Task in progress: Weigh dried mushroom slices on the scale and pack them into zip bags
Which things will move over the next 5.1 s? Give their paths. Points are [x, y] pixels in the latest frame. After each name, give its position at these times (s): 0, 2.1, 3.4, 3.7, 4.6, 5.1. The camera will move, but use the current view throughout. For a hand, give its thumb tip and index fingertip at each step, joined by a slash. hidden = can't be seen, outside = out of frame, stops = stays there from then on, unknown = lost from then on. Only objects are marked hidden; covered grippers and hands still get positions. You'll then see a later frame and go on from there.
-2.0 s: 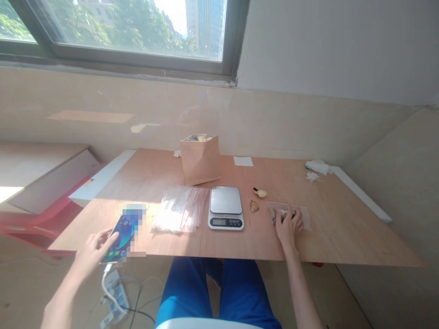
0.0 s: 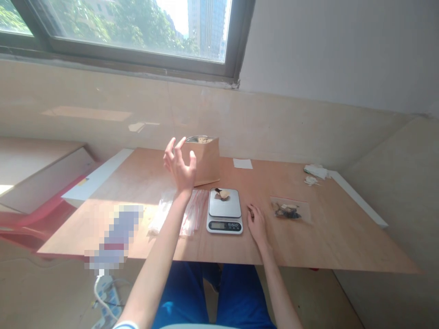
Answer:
brown paper pouch: [204, 162] [206, 187] [206, 188] [207, 187] [206, 179] [207, 180]
handful of dried mushroom slices: hidden hidden hidden [218, 209] [228, 197] [227, 196]
left hand: [192, 154]/[185, 140] [195, 197]/[199, 193] [200, 201]/[203, 195] [200, 199]/[203, 194] [192, 177]/[194, 172] [193, 177]/[195, 173]
right hand: [250, 212]/[246, 205] [200, 192]/[194, 185] [213, 208]/[208, 198] [218, 214]/[216, 203] [232, 201]/[234, 195] [238, 191]/[241, 192]

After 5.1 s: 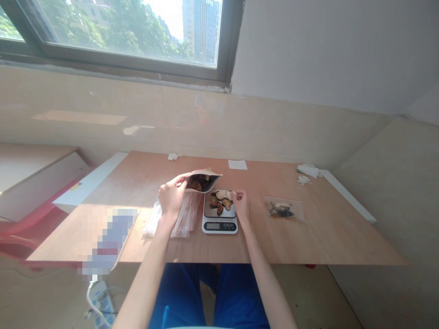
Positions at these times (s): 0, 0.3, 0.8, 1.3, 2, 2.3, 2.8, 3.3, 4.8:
brown paper pouch: [202, 181] [202, 181] [196, 169] [193, 162] stops
clear zip bag with red seal: hidden hidden hidden [175, 209] [173, 202] [193, 203] [191, 208] [198, 207] [197, 207]
curved brown mushroom slices: hidden hidden [220, 209] [220, 209] [220, 209] [220, 209] [220, 209] [222, 208] [202, 201]
left hand: [187, 179]/[190, 175] [188, 180]/[190, 175] [173, 157]/[169, 155] [186, 209]/[183, 211] [186, 212]/[184, 217] [201, 216]/[199, 222] [181, 205]/[177, 214] [188, 200]/[187, 208] [181, 198]/[190, 198]
right hand: [232, 192]/[236, 193] [230, 191]/[233, 194] [248, 209]/[245, 211] [252, 214]/[247, 214] [221, 214]/[217, 214] [203, 207]/[202, 209] [227, 204]/[225, 204] [220, 210]/[224, 213] [227, 211]/[221, 206]

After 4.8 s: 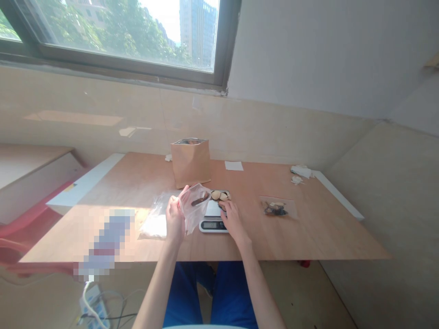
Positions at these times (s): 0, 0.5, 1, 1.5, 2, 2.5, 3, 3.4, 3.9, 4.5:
brown paper pouch: [191, 163] [191, 163] [191, 163] [191, 163] [191, 163] [191, 163] [191, 163] [191, 163] [195, 163] [199, 185]
clear zip bag with red seal: [195, 205] [197, 207] [197, 208] [198, 209] [195, 208] [197, 210] [192, 206] [177, 203] [179, 211] [179, 211]
curved brown mushroom slices: [199, 200] [200, 201] [199, 202] [199, 203] [198, 202] [198, 205] [199, 204] [248, 207] stops
dark mushroom slice: hidden [223, 209] [225, 197] [219, 199] [224, 203] stops
right hand: [223, 210]/[217, 205] [226, 213]/[222, 208] [229, 199]/[226, 194] [221, 199]/[219, 196] [227, 202]/[225, 200] [203, 208]/[200, 207] [201, 210]/[200, 209] [247, 206]/[246, 207] [247, 220]/[242, 214] [203, 213]/[197, 198]

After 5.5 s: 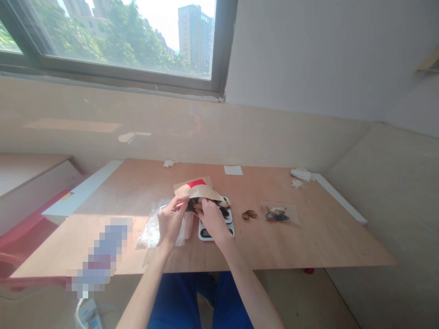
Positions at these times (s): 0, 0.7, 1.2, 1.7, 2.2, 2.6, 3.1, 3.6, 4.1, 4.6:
brown paper pouch: [196, 192] [192, 171] stops
clear zip bag with red seal: [177, 220] [177, 220] [177, 220] [177, 220] [183, 228] [192, 217] [191, 213] [191, 212] stops
dark mushroom slice: [224, 212] [224, 212] [224, 212] [224, 212] [224, 212] [224, 212] [223, 213] [223, 213] [220, 201] [198, 211]
brown and cream mushroom piece: [198, 207] [211, 211] stops
left hand: [187, 201]/[188, 199] [170, 157]/[164, 152] [174, 226]/[167, 223] [174, 229]/[169, 227] [177, 232]/[177, 224] [182, 221]/[180, 217] [184, 202]/[186, 199] [182, 199]/[182, 204] stops
right hand: [199, 206]/[196, 204] [212, 213]/[211, 208] [247, 231]/[242, 228] [245, 232]/[239, 231] [229, 231]/[225, 227] [204, 200]/[203, 202] [227, 215]/[223, 210] [224, 214]/[228, 212] [225, 202]/[225, 203] [217, 206]/[210, 204]

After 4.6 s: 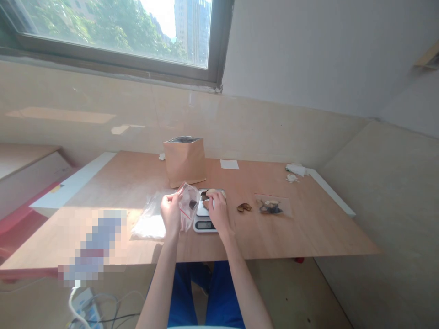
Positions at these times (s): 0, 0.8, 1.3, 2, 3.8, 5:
clear zip bag with red seal: [189, 204] [186, 207] [188, 207] [190, 207] [206, 214] [205, 214]
handful of dried mushroom slices: hidden hidden [212, 195] [191, 203] [203, 212] [206, 213]
dark mushroom slice: [193, 204] [189, 213] hidden hidden hidden hidden
brown and cream mushroom piece: [206, 204] [187, 193] hidden hidden hidden hidden
right hand: [212, 198]/[205, 197] [195, 190]/[193, 182] [204, 196]/[200, 193] [206, 187]/[201, 181] [220, 204]/[212, 202] [236, 202]/[225, 206]

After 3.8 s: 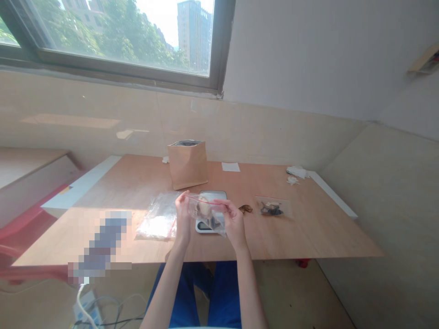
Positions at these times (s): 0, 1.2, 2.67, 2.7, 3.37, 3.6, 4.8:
handful of dried mushroom slices: [205, 211] [208, 213] [213, 215] [213, 215] [212, 216] [211, 217] [212, 221]
right hand: [221, 204]/[213, 202] [236, 202]/[226, 206] [226, 203]/[223, 206] [227, 203]/[223, 206] [227, 203]/[222, 206] [228, 203]/[221, 209] [218, 209]/[219, 214]

